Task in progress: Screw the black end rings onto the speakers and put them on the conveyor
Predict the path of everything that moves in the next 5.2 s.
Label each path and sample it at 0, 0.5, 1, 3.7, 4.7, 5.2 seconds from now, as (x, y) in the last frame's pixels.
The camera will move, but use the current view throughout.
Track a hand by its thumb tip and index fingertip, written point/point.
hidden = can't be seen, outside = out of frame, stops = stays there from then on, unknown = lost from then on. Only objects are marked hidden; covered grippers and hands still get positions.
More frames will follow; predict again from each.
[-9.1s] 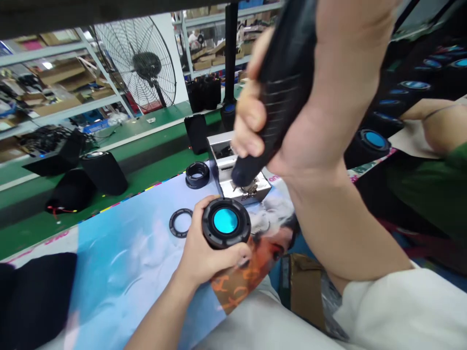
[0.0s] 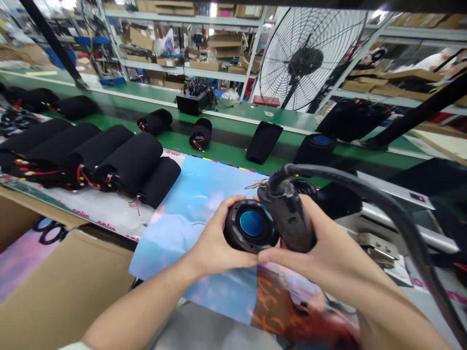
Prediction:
black electric screwdriver: (290, 214) (279, 217) (289, 210) hidden hidden hidden
black cylindrical speaker: (250, 227) (251, 229) (248, 222) (325, 254) (330, 259) (330, 259)
black plastic end ring: (251, 224) (252, 226) (252, 219) (359, 259) (357, 260) (355, 260)
left hand: (271, 264)/(246, 200) (277, 267)/(251, 201) (284, 264)/(250, 193) (381, 305)/(362, 234) (393, 315)/(353, 239) (389, 314)/(349, 229)
right hand: (258, 243)/(264, 213) (261, 246)/(257, 206) (268, 239)/(265, 197) unknown

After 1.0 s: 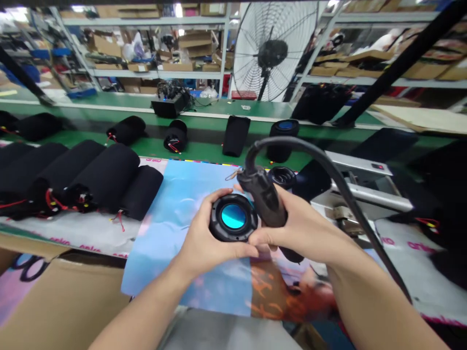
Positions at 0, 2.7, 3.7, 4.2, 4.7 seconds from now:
black electric screwdriver: (266, 201) hidden hidden hidden outside
black cylindrical speaker: (233, 219) (308, 237) (313, 240) stops
black plastic end ring: (233, 216) (334, 236) stops
left hand: (265, 255)/(230, 191) (356, 276)/(335, 212) (366, 283)/(328, 218) (362, 283)/(324, 209) (359, 279)/(323, 207)

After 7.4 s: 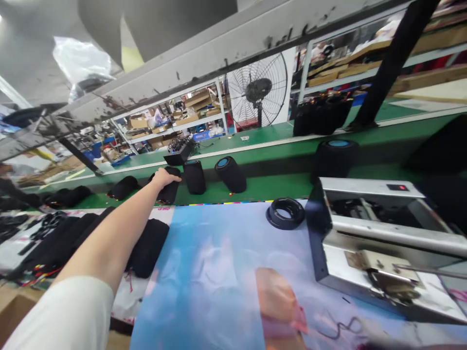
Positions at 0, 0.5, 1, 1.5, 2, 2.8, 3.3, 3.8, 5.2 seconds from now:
black electric screwdriver: hidden hidden outside (270, 216) (258, 245) (285, 242) (232, 284) (254, 279) (267, 287)
black cylindrical speaker: (194, 177) (191, 177) (199, 197) (244, 253) (251, 283) (238, 289) (247, 292) (251, 291) (255, 290)
black plastic end ring: (286, 210) (286, 210) (286, 210) (286, 210) (286, 210) (270, 240) (224, 286) (225, 297) (229, 295)

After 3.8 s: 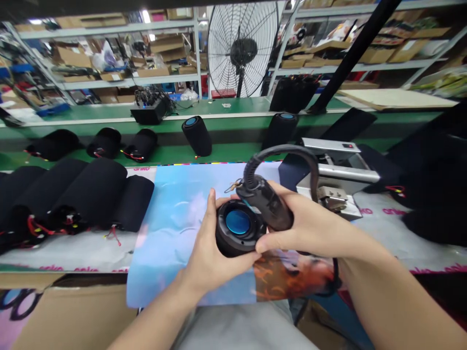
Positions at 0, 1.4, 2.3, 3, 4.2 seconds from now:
black electric screwdriver: (268, 204) (272, 212) (269, 214) (259, 224) outside
black cylindrical speaker: (238, 228) (241, 227) (244, 232) (229, 238) (240, 225)
black plastic end ring: (239, 224) (240, 223) (242, 229) (234, 235) (257, 222)
left hand: (261, 253)/(211, 187) (268, 258)/(213, 186) (269, 282)/(237, 200) (260, 295)/(223, 206) (291, 242)/(264, 198)
right hand: (251, 245)/(237, 194) (247, 240)/(248, 199) (251, 248)/(244, 204) (252, 259)/(236, 211) unknown

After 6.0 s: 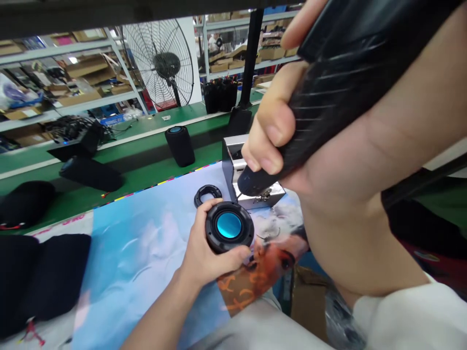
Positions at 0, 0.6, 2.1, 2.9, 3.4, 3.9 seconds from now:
black electric screwdriver: (336, 92) (262, 100) (338, 113) hidden hidden hidden

